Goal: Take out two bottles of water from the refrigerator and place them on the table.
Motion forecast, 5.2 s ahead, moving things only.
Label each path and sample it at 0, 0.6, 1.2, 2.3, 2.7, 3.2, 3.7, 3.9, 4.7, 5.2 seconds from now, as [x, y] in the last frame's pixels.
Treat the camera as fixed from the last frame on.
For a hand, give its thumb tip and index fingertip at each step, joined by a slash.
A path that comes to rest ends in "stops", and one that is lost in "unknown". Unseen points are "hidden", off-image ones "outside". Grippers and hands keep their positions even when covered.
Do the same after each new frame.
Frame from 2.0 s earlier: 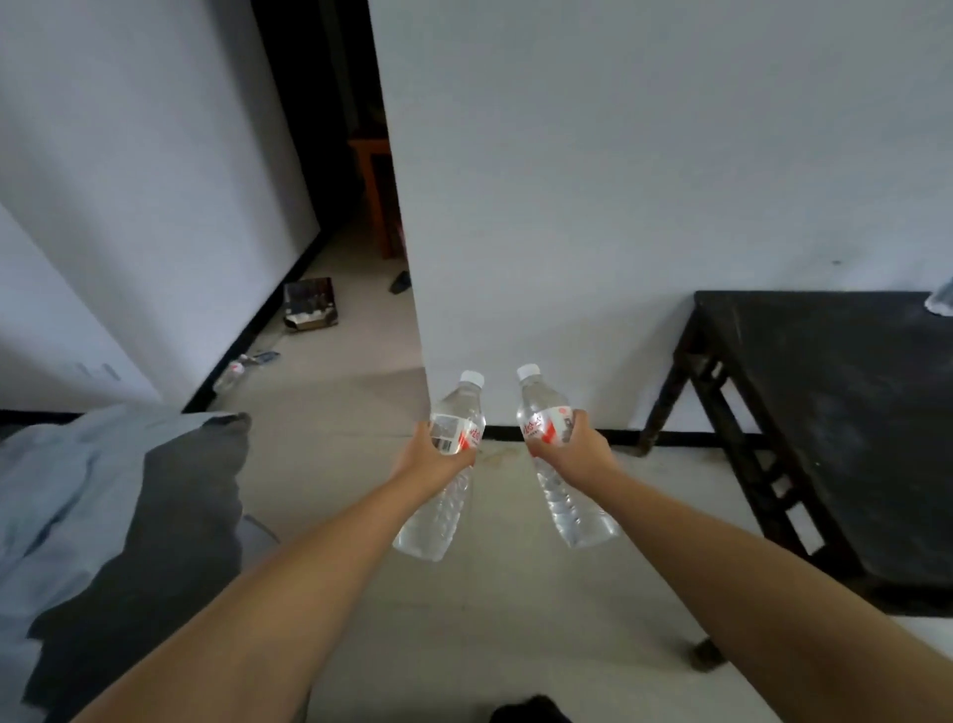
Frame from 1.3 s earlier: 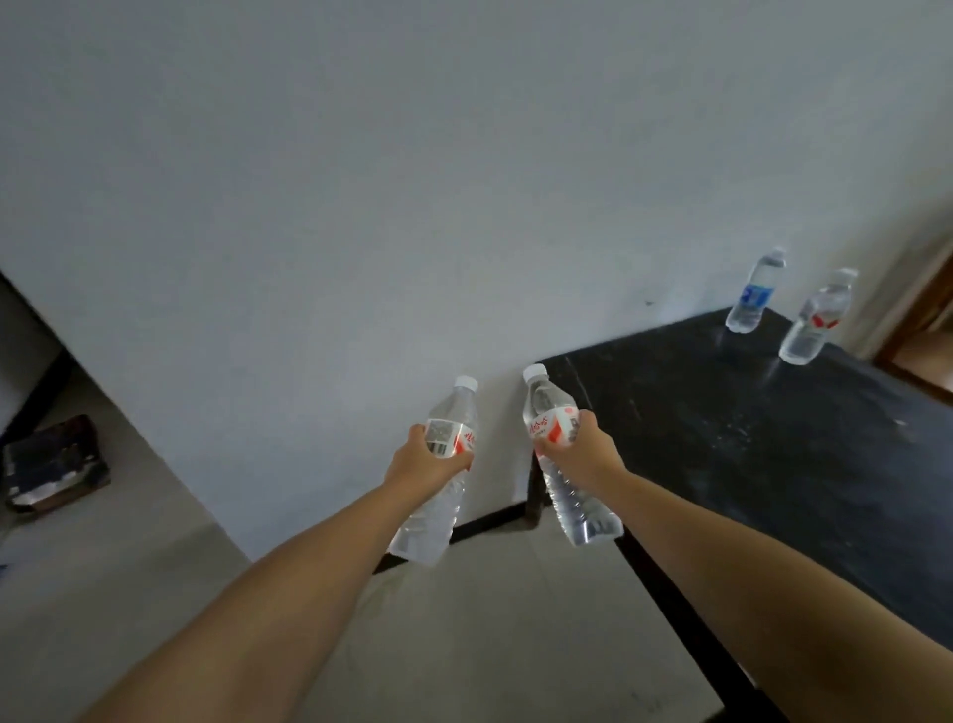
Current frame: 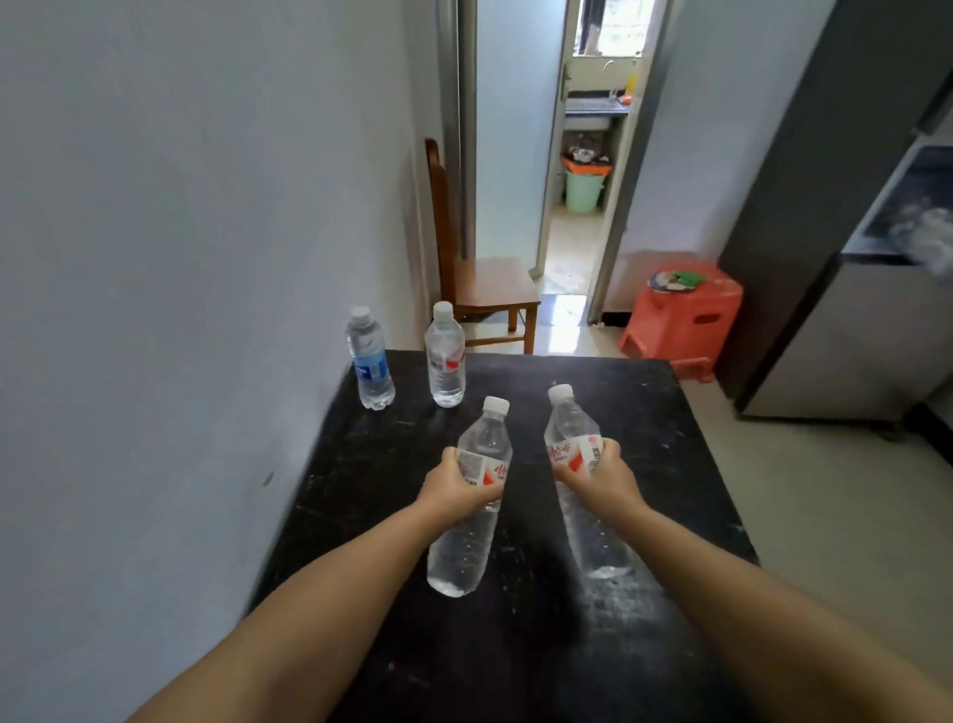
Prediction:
clear water bottle with red and white label: [472, 498] [531, 371] [534, 379] [534, 379] [534, 379] hidden hidden hidden hidden hidden
clear water bottle with red and white label: [585, 482] [600, 364] [606, 369] [606, 369] hidden hidden hidden hidden hidden hidden
left hand: [506, 485]/[473, 461] [551, 369]/[525, 347] [548, 393]/[502, 366] [225, 661]/[216, 662] outside unknown
right hand: [554, 465]/[588, 452] [581, 365]/[608, 348] [594, 388]/[635, 373] [324, 596]/[335, 585] outside unknown

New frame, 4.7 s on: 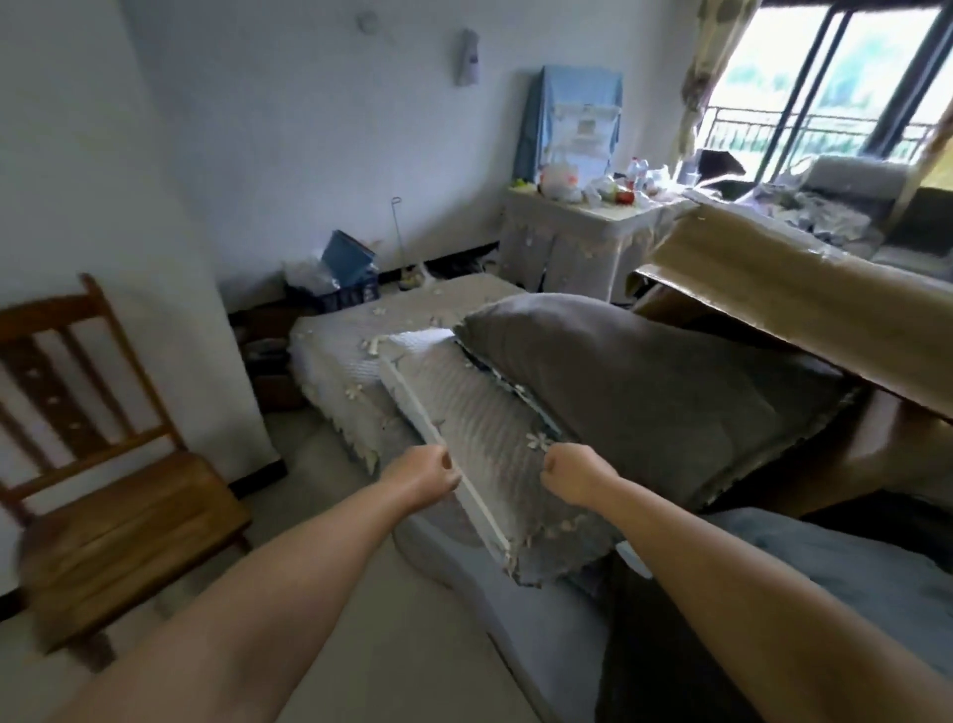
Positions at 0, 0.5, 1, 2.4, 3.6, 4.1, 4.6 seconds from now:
left hand: [461, 473]/[447, 474] [151, 535]/[148, 550] outside outside unknown
right hand: [547, 470]/[549, 472] [246, 484]/[254, 488] outside outside unknown

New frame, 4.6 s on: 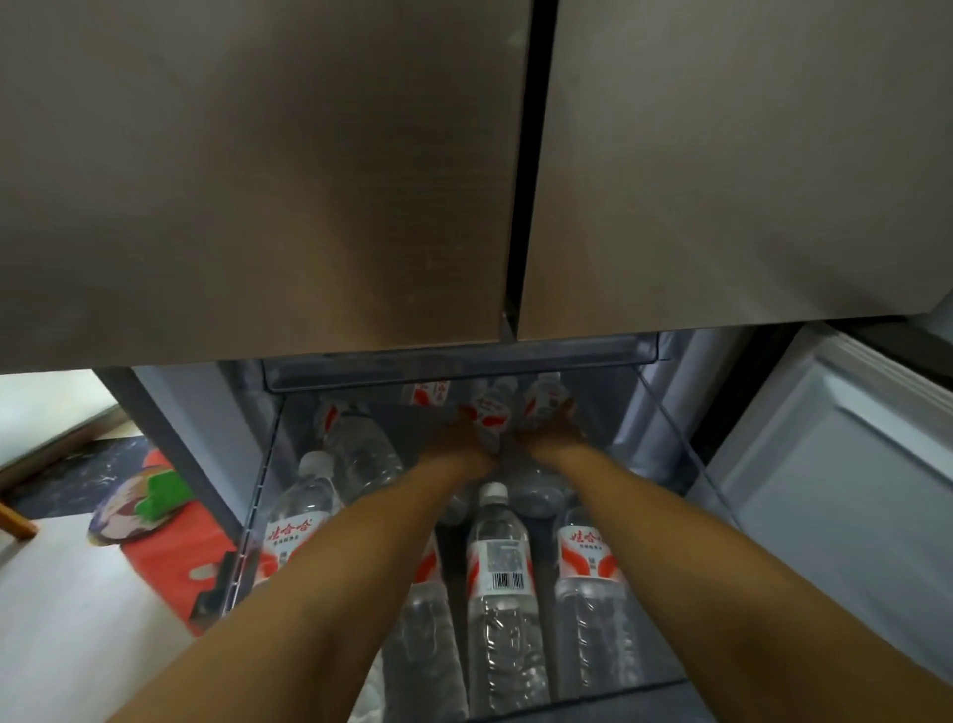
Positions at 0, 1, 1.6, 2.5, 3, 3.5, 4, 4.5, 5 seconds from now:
clear water bottle with red and white label: [479, 440] [597, 511] [774, 698] hidden hidden hidden hidden hidden hidden
clear water bottle with red and white label: [542, 440] [773, 532] outside hidden hidden hidden hidden hidden hidden
left hand: [498, 460]/[468, 423] [652, 512]/[564, 444] outside/[766, 620] unknown
right hand: [512, 431]/[560, 403] [749, 528]/[756, 482] outside unknown

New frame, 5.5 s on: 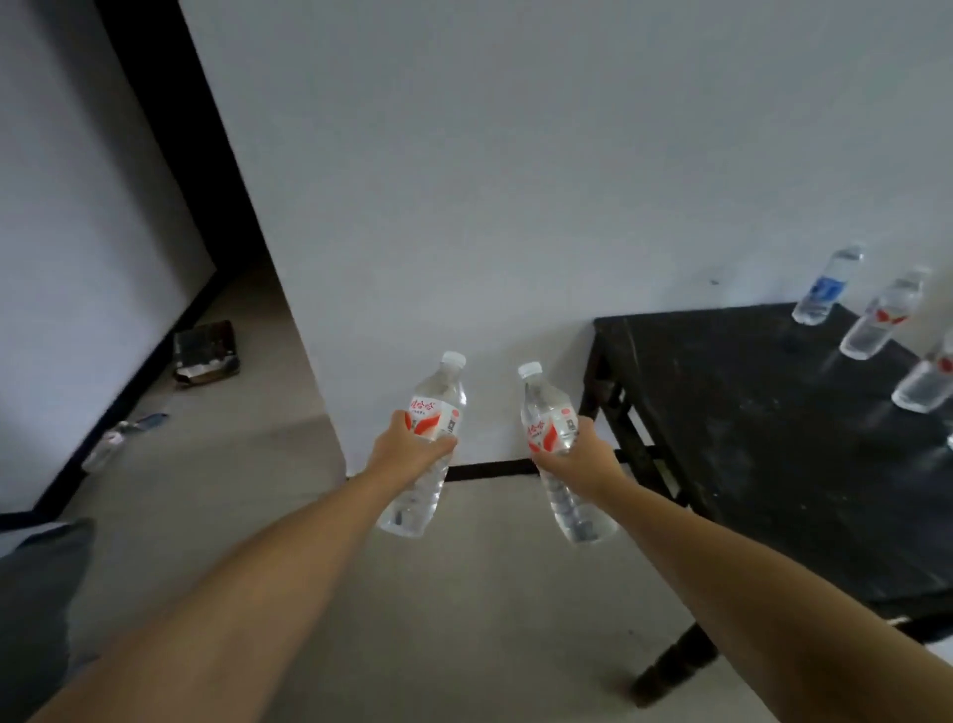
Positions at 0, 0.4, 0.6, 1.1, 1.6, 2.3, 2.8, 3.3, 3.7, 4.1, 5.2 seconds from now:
clear water bottle with red and white label: [424, 446] [536, 387] [590, 349] [692, 320] [761, 289] [775, 293] [776, 293] [776, 293] [776, 293] [776, 293] hidden
clear water bottle with red and white label: [561, 453] [641, 412] [690, 376] [788, 355] [833, 320] [824, 325] [822, 326] [822, 326] [822, 326] [822, 326] hidden
left hand: [456, 436]/[424, 421] [561, 382]/[535, 368] [616, 343]/[589, 330] [716, 318]/[695, 306] [768, 296]/[760, 284] [774, 302]/[773, 291] [757, 308]/[756, 291] [716, 300]/[722, 286] [627, 305]/[628, 295] [512, 296]/[503, 284] [165, 465]/[145, 477]
right hand: [530, 453]/[561, 426] [613, 399]/[649, 390] [666, 360]/[700, 357] [768, 339]/[800, 346] [809, 312]/[844, 320] [802, 313]/[836, 327] [785, 335]/[836, 359] [765, 330]/[776, 331] [698, 321]/[700, 317] [577, 292]/[575, 287] [231, 389]/[222, 389]

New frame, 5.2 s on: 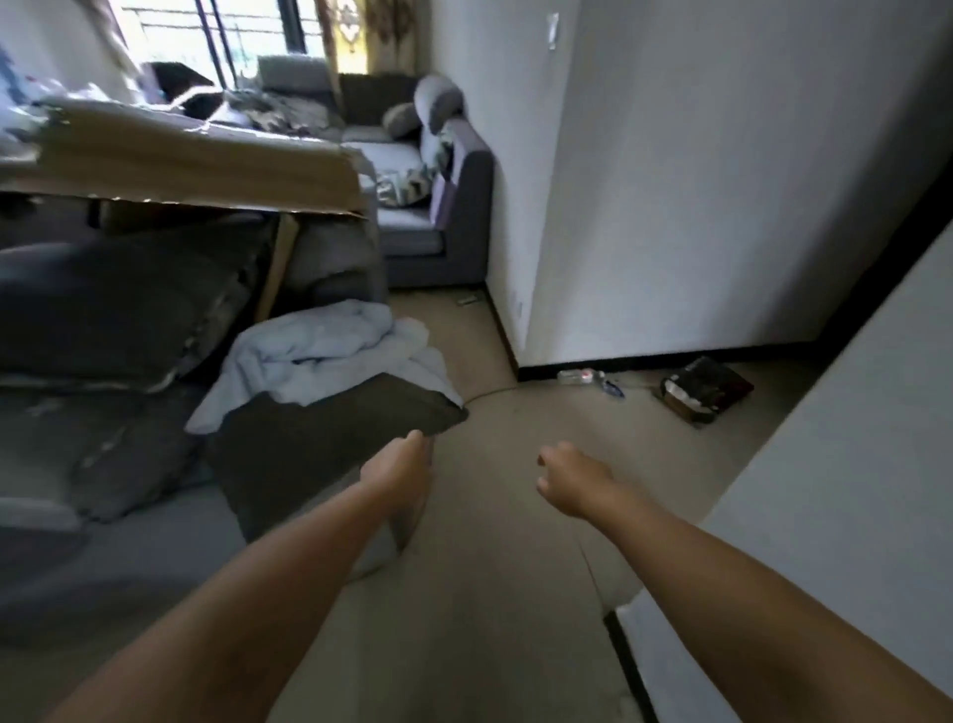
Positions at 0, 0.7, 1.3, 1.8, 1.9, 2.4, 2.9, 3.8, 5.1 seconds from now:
left hand: [427, 464]/[418, 454] outside outside unknown
right hand: [536, 474]/[542, 461] [93, 646]/[117, 633] outside unknown

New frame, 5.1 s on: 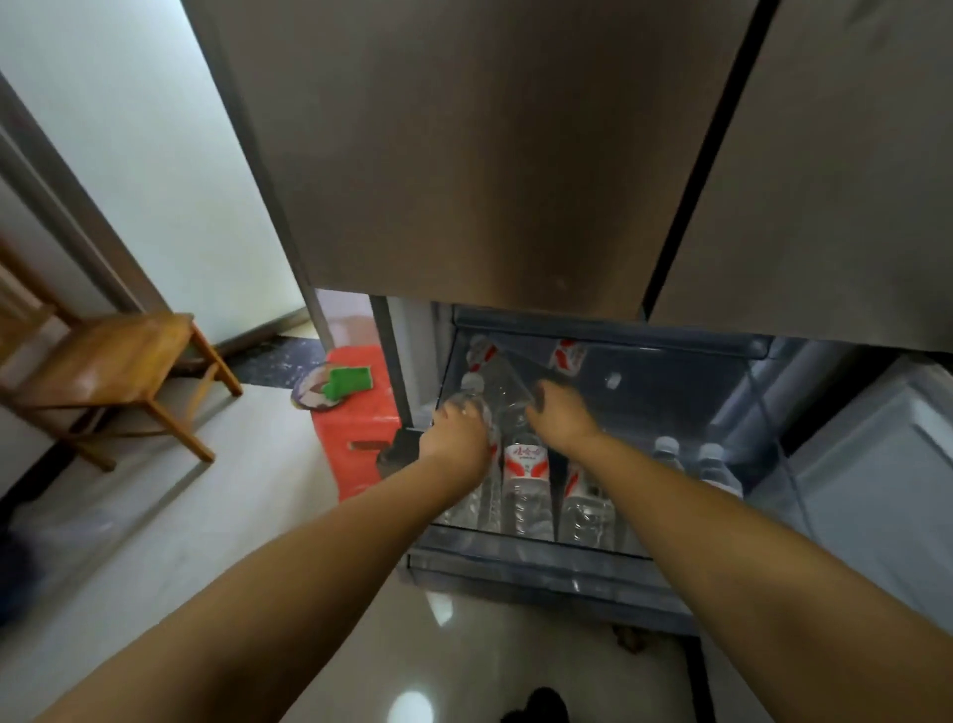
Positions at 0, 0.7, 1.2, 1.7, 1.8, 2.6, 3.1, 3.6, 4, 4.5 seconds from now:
clear water bottle with red and white label: [469, 444] [474, 444] [476, 441] [479, 444] [480, 437] [620, 506] outside hidden hidden hidden
clear water bottle with red and white label: [503, 388] [521, 401] [544, 454] [545, 434] [551, 436] [766, 581] outside hidden hidden hidden
left hand: [481, 438]/[461, 403] [482, 465]/[455, 402] [502, 456]/[443, 405] [512, 450]/[456, 419] [516, 442]/[464, 417] [684, 496]/[660, 497] outside unknown
right hand: [525, 405]/[531, 401] [513, 396]/[516, 406] [541, 502]/[555, 463] [519, 414]/[545, 433] [526, 405]/[545, 429] [746, 504]/[734, 537] outside unknown

